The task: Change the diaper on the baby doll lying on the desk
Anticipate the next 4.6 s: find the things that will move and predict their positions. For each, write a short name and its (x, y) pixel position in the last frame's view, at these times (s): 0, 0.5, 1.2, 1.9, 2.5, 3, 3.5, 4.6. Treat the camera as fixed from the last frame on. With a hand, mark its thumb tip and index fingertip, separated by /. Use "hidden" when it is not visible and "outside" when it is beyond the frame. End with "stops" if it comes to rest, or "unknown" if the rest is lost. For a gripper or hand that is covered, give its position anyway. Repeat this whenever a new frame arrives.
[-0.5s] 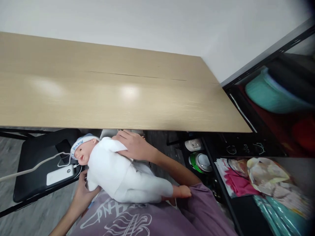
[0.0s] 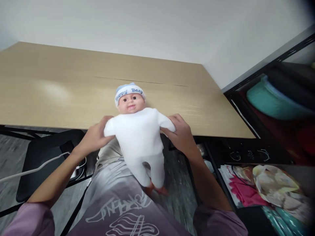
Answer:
baby doll in white outfit: (142, 144) (135, 114) (132, 88) (132, 83) (133, 80) stops
white diaper with orange print: (142, 151) (142, 151) (142, 151) (142, 151) (139, 151) (145, 164) (134, 150) (130, 132)
left hand: (116, 134)/(113, 120) (117, 107)/(113, 102) (119, 83)/(114, 76) (111, 84)/(105, 74) (136, 144)/(132, 150) (136, 178)/(132, 168) unknown
right hand: (160, 125)/(160, 122) (151, 105)/(154, 104) (147, 85)/(151, 81) (152, 91)/(157, 80) (146, 141)/(147, 141) (151, 176)/(150, 163) (140, 149)/(139, 151) (124, 135)/(125, 120)

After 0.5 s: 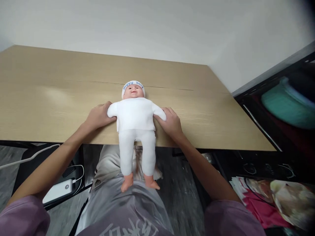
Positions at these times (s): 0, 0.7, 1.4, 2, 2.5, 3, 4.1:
baby doll in white outfit: (136, 125) (133, 94) (133, 89) stops
white diaper with orange print: (142, 161) (142, 161) (142, 161) (142, 164) (149, 187) (136, 169) (131, 144)
left hand: (116, 116)/(112, 110) (118, 88)/(113, 80) (110, 90)/(103, 79) (138, 157)/(133, 162) (139, 209)/(133, 194) unknown
right hand: (155, 114)/(157, 111) (149, 90)/(153, 85) (155, 96)/(160, 84) (149, 153)/(150, 152) (158, 208)/(155, 186) (143, 169)/(142, 169) (125, 149)/(125, 132)

